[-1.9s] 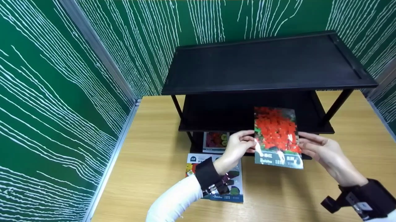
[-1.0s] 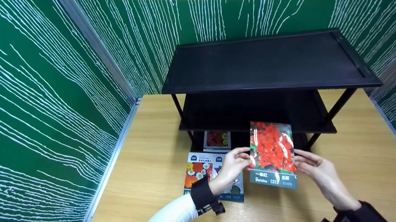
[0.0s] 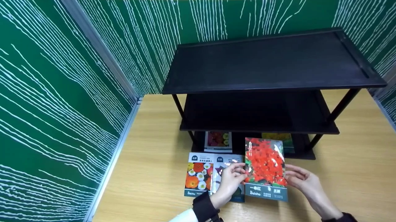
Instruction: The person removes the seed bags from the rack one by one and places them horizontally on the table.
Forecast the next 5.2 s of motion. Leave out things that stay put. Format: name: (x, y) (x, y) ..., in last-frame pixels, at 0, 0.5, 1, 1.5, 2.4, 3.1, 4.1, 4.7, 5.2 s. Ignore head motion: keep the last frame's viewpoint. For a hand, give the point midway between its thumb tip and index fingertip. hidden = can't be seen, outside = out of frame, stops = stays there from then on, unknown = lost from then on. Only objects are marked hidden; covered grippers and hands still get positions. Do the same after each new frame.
red flower seed bag: (265, 168) (261, 172) (259, 175) (259, 179) (259, 181) stops
left hand: (255, 168) (252, 172) (250, 175) (250, 178) (250, 181) (250, 181) (239, 168) (228, 152) (222, 142)
right hand: (294, 170) (287, 173) (285, 176) (285, 180) (284, 183) (284, 182) (275, 172) (262, 154) (253, 146)

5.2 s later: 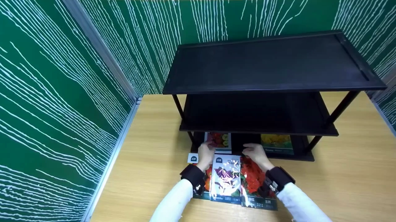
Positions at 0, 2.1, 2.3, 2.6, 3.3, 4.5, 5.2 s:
white seed bag with multicolored flowers: (218, 138) (220, 138) (221, 138) (222, 138) (227, 138) (244, 144) (260, 152)
right hand: (252, 147) (242, 144) (244, 143) (246, 142) (250, 143) (270, 151) (285, 161)

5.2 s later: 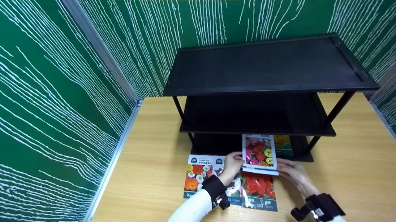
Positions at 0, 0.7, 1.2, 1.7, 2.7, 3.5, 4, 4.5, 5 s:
white seed bag with multicolored flowers: (259, 153) (275, 164) (281, 170) (285, 177) (288, 186) stops
left hand: (252, 155) (266, 168) (271, 174) (275, 182) (279, 191) (280, 190) (276, 182) (273, 166) (269, 150)
right hand: (284, 162) (299, 177) (305, 185) (312, 190) (315, 199) (316, 198) (317, 187) (311, 169) (304, 151)

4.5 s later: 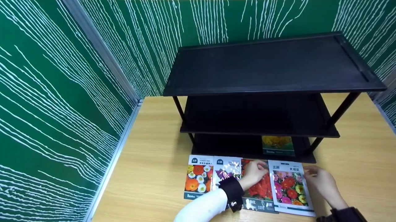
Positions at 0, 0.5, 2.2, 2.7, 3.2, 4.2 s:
left hand: (274, 167) (271, 151) (270, 145) unknown
right hand: (313, 171) (306, 153) unknown

